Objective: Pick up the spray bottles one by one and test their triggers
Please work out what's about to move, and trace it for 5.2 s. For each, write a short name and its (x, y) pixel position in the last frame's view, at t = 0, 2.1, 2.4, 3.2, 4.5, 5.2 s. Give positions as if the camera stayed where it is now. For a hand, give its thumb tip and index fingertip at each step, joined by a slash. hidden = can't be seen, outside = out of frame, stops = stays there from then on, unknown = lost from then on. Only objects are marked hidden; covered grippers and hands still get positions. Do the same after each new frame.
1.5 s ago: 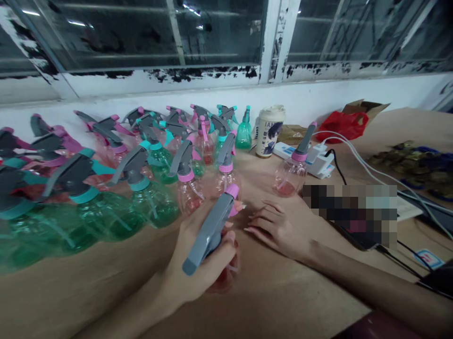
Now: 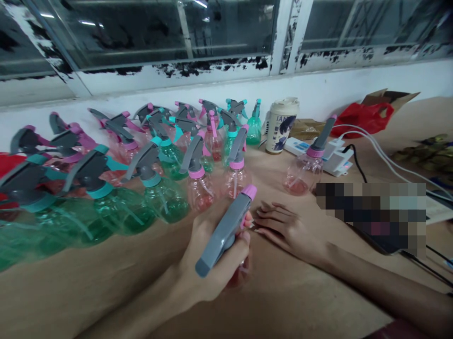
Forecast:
left hand: (241, 233)/(252, 229) (243, 235)/(252, 226) (241, 235)/(258, 217) (245, 235)/(260, 214) (245, 234)/(254, 222) (246, 231)/(261, 216)
right hand: (262, 233)/(254, 226) (262, 234)/(253, 223) (263, 229)/(257, 216) (263, 227)/(258, 213) (265, 224)/(257, 210) (267, 223)/(258, 210)

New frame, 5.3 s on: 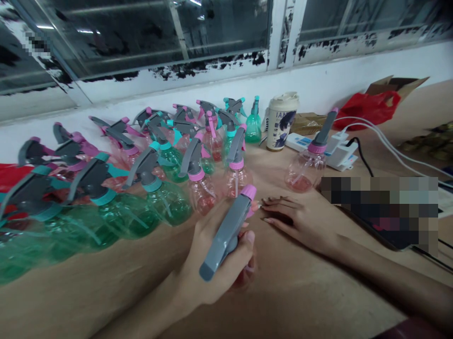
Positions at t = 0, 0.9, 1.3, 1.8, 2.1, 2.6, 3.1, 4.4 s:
pink spray bottle with grey head: (236, 250) (235, 251) (235, 250) (235, 252) (234, 253) (236, 254) (237, 254) (256, 247)
left hand: (248, 233)/(259, 217) (244, 238)/(260, 215) (243, 237)/(255, 223) (244, 236)/(255, 228) (243, 233)/(258, 222) (241, 231)/(252, 227) (244, 231)/(256, 224) (287, 234)/(268, 202)
right hand: (270, 221)/(260, 210) (270, 221)/(261, 209) (269, 222)/(261, 210) (269, 221)/(260, 211) (269, 221)/(260, 210) (269, 222)/(260, 211) (270, 223)/(259, 211) (256, 301)/(248, 226)

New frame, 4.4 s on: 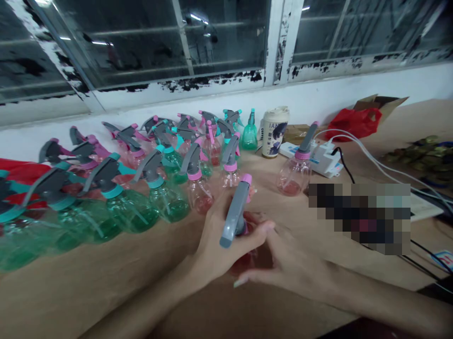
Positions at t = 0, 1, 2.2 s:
pink spray bottle with grey head: (242, 237) (265, 174) (264, 173)
pink spray bottle with grey head: (297, 169) (297, 169) (302, 178)
left hand: (267, 225)/(253, 199) (224, 255)/(229, 241) (229, 258)/(230, 232)
right hand: (240, 284)/(237, 220) (264, 185)/(275, 167) (302, 175)/(310, 170)

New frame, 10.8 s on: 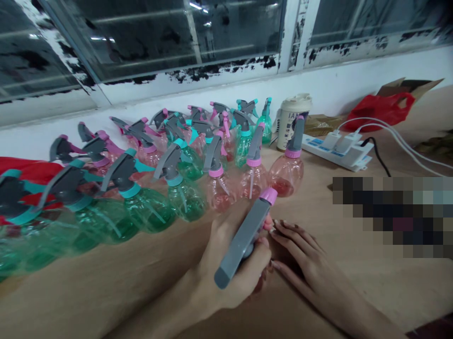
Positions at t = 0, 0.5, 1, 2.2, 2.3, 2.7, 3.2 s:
pink spray bottle with grey head: (252, 256) (253, 254) (254, 257) (251, 255) (251, 255) (247, 252) (250, 245)
left hand: (260, 240)/(275, 233) (259, 239)/(270, 238) (264, 242)/(281, 226) (268, 234)/(281, 229) (268, 234)/(281, 228) (264, 231)/(276, 222) (293, 231)/(283, 200)

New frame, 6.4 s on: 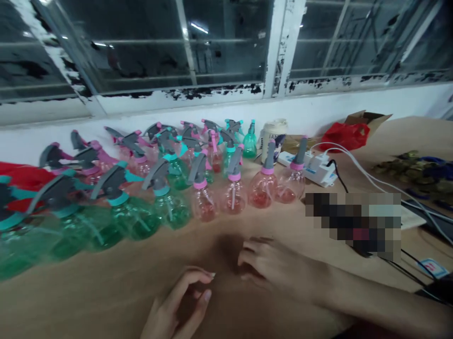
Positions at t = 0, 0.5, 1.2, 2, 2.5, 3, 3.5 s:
green spray bottle with grey head: hidden outside outside outside outside outside (164, 269)
left hand: (204, 291)/(209, 285) outside/(128, 333) outside outside outside outside (176, 300)/(159, 253)
right hand: (245, 278)/(243, 273) (200, 291)/(190, 296) outside outside outside outside/(80, 298) (183, 297)/(183, 239)

